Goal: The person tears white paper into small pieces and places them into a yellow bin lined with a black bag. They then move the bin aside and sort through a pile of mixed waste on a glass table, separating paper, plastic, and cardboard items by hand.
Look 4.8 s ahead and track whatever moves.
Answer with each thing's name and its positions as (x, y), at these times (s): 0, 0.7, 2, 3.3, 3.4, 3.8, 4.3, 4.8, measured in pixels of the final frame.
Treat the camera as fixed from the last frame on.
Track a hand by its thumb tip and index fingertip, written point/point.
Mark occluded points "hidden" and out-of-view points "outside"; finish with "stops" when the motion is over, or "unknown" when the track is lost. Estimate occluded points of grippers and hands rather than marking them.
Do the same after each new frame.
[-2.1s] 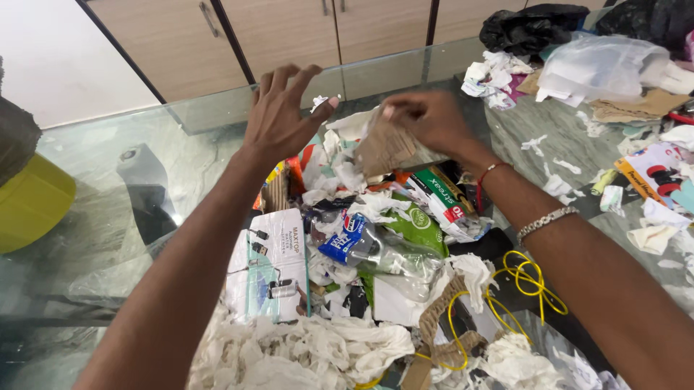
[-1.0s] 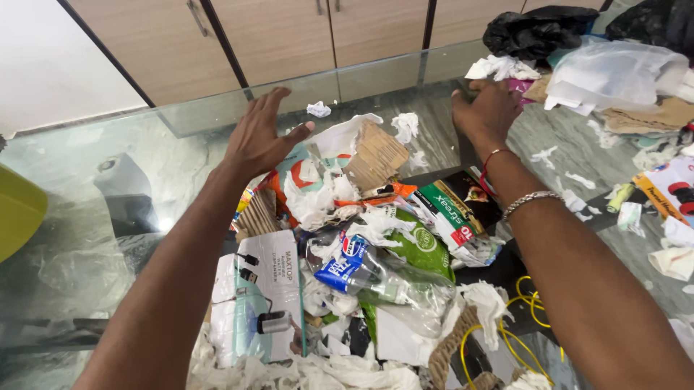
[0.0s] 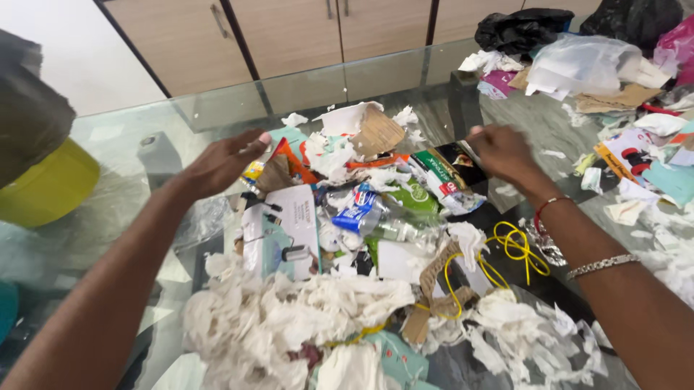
light blue printed card with white back: (399, 360) (399, 360) (399, 360) (331, 199) (328, 165) (344, 192) (333, 231) (333, 231)
pile of shredded paper and mixed waste: (363, 255) (363, 255) (353, 255) (317, 234) (315, 222) (330, 213) (334, 227) (334, 227)
clear plastic Pepsi bottle: (382, 220) (382, 220) (353, 145) (309, 165) stops
left hand: (267, 139)/(259, 130) outside/(200, 367) (308, 183)/(282, 159) (279, 288)/(248, 247) (271, 248)/(245, 208) (292, 259)/(279, 199) outside outside/(230, 339)
right hand: (471, 135)/(473, 141) (529, 387)/(537, 269) (377, 160)/(384, 127) (357, 255)/(336, 219) (352, 214)/(332, 178) (348, 255)/(327, 173) outside/(542, 307) (435, 364)/(487, 254)

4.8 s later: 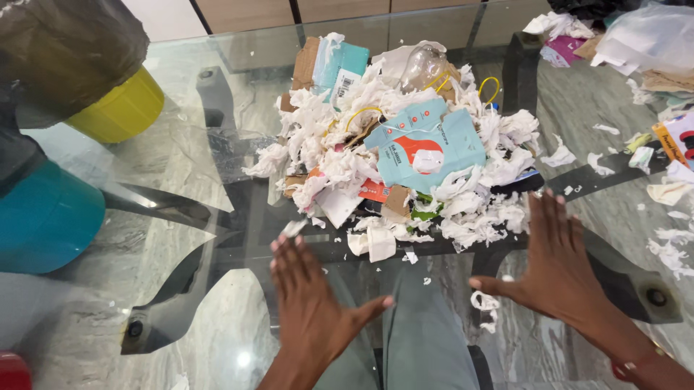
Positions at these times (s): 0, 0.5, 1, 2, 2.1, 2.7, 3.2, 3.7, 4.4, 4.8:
pile of shredded paper and mixed waste: (396, 149) (386, 128) (387, 132) (386, 148) (386, 150) (392, 138) stops
left hand: (389, 299)/(293, 239) (405, 213)/(317, 172) (285, 161)/(221, 143) (303, 70)/(323, 81) (300, 74)/(313, 79) (358, 352)/(390, 337) (392, 342)/(419, 288) (390, 288)/(402, 268) (369, 226)/(373, 211) (309, 193)/(312, 195)
right hand: (475, 282)/(540, 191) (413, 212)/(490, 138) (515, 113)/(538, 92) (418, 30)/(397, 41) (416, 33)/(403, 40) (488, 344)/(463, 312) (466, 306)/(434, 267) (463, 233)/(462, 232) (482, 205)/(474, 189) (378, 314)/(366, 274)

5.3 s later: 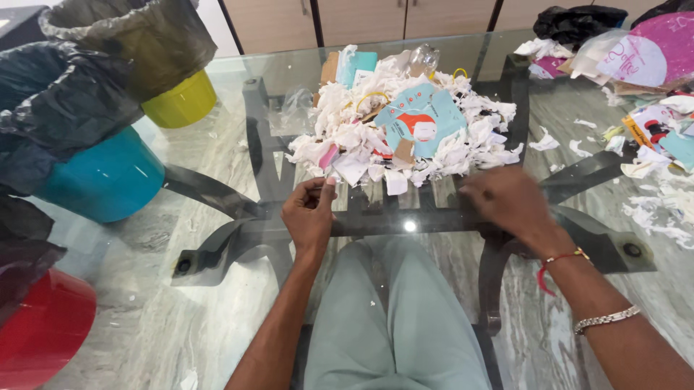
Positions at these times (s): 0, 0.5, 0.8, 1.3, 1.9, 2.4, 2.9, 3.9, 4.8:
light blue printed card with white back: (421, 119) (421, 119) (421, 119) (421, 119) (421, 119) (421, 119) (421, 119) (418, 119) (456, 58)
folded white paper scrap: (396, 182) (397, 181) (368, 193) (361, 189) (271, 233) (256, 249) stops
small crumpled white paper scrap: hidden hidden hidden hidden (369, 203) (338, 226) (279, 245) (270, 273) (270, 273)
left hand: (330, 180)/(327, 181) (332, 185)/(324, 179) (340, 188)/(330, 181) (362, 192)/(356, 172) (278, 243)/(280, 232) (336, 229)/(322, 193) (291, 222)/(286, 204) (300, 212)/(296, 200) (339, 149)/(334, 134)
right hand: (465, 191)/(467, 186) (384, 195)/(410, 184) (419, 182)/(424, 186) (379, 192)/(382, 187) (372, 215)/(363, 189) (347, 239)/(352, 206) (409, 174)/(417, 146) (430, 123)/(458, 81) (480, 91)/(486, 92)

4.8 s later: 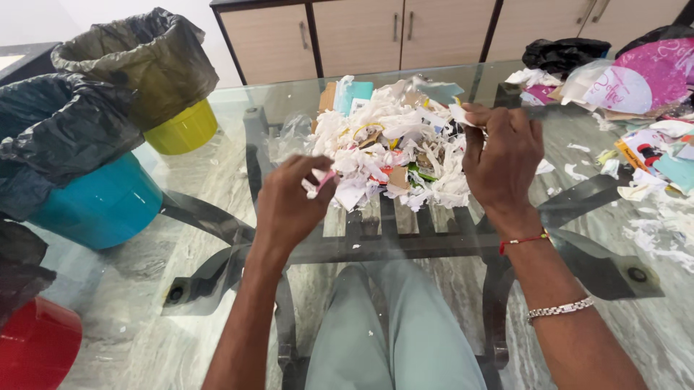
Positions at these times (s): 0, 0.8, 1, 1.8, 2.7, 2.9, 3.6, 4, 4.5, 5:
light blue printed card with white back: (442, 95) (446, 94) (472, 97) (381, 130) (326, 127) (312, 103) (252, 79) (210, 87) (337, 80) (286, 86)
thin white string: hidden hidden hidden hidden (472, 115) (488, 109) (480, 112) (507, 110) (416, 117) (498, 89)
left hand: (333, 180)/(329, 166) (369, 161)/(357, 139) (364, 161)/(351, 139) (357, 143)/(339, 130) (272, 127)/(270, 128) (263, 127)/(251, 120) (267, 124)/(240, 115) (223, 121)/(195, 108) (322, 131)/(306, 105) (285, 124)/(263, 119)
right hand: (468, 125)/(474, 126) (477, 136)/(464, 95) (514, 121)/(487, 100) (432, 162)/(459, 108) (495, 106)/(472, 123) (526, 104)/(516, 124) (528, 112)/(542, 139) (558, 103)/(552, 108) (396, 148)/(404, 99) (496, 93)/(493, 100)

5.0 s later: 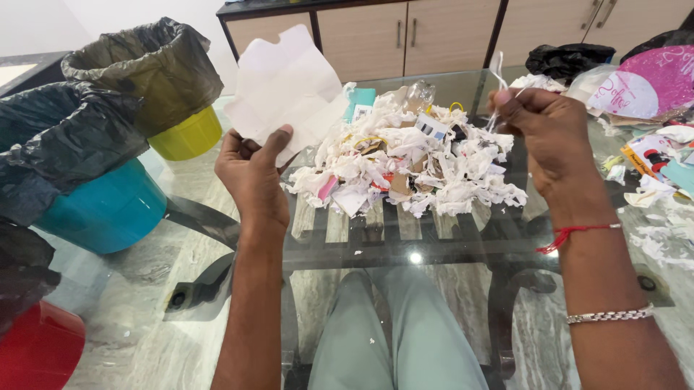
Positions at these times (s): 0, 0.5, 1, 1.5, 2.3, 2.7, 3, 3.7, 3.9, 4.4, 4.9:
light blue printed card with white back: (287, 92) (391, 149) (419, 199) (503, 256) (566, 296) stops
thin white string: (499, 92) (482, 111) (461, 118) (486, 145) (450, 179) (480, 222) (408, 209) (409, 177) (410, 178) (371, 164) (334, 167)
left hand: (287, 129)/(265, 124) (373, 166)/(362, 147) (389, 195)/(384, 169) (465, 242)/(463, 215) (472, 200)/(484, 181) (358, 131)/(374, 120) (337, 133)/(350, 133) (461, 225)/(420, 140) (439, 201)/(440, 183) (350, 165)/(354, 161) (326, 135)/(337, 132)
right hand: (496, 96)/(494, 103) (462, 108)/(462, 97) (446, 104)/(434, 105) (479, 143)/(497, 143) (463, 154)/(452, 143) (430, 144)/(418, 159) (380, 220)/(400, 228) (424, 133)/(400, 150) (423, 151)/(413, 143) (415, 164)/(420, 156) (359, 210)/(357, 189)

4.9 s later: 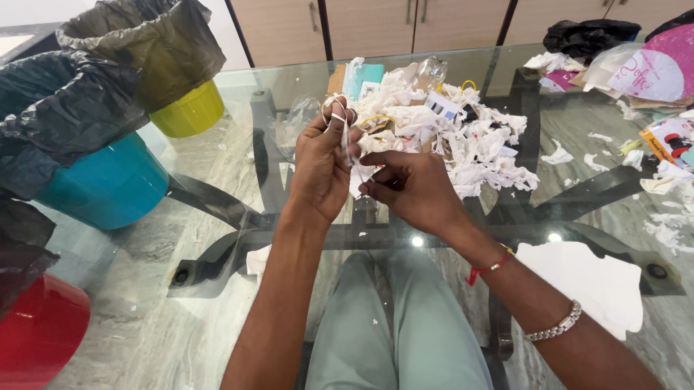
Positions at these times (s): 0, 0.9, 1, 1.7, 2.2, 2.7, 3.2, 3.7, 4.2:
thin white string: (347, 135) (303, 238) (282, 253) (260, 268) (268, 258) stops
crumpled white tissue: hidden hidden hidden (415, 119) (412, 114) (406, 79) (444, 52) (388, 80) (294, 143)
left hand: (336, 107)/(347, 105) (312, 198)/(318, 213) (298, 230)/(300, 237) (263, 286)/(272, 264) (300, 170)/(294, 150) (278, 111)/(270, 103) (318, 124)/(307, 103) (361, 139)/(344, 110) (300, 166)/(298, 143)
right hand: (368, 188)/(366, 166) (364, 195)/(361, 186) (370, 191)/(370, 181) (444, 150)/(452, 126) (423, 127)/(418, 96) (434, 83)/(436, 76) (455, 65)/(462, 52) (397, 94)/(407, 96) (415, 127)/(418, 112)

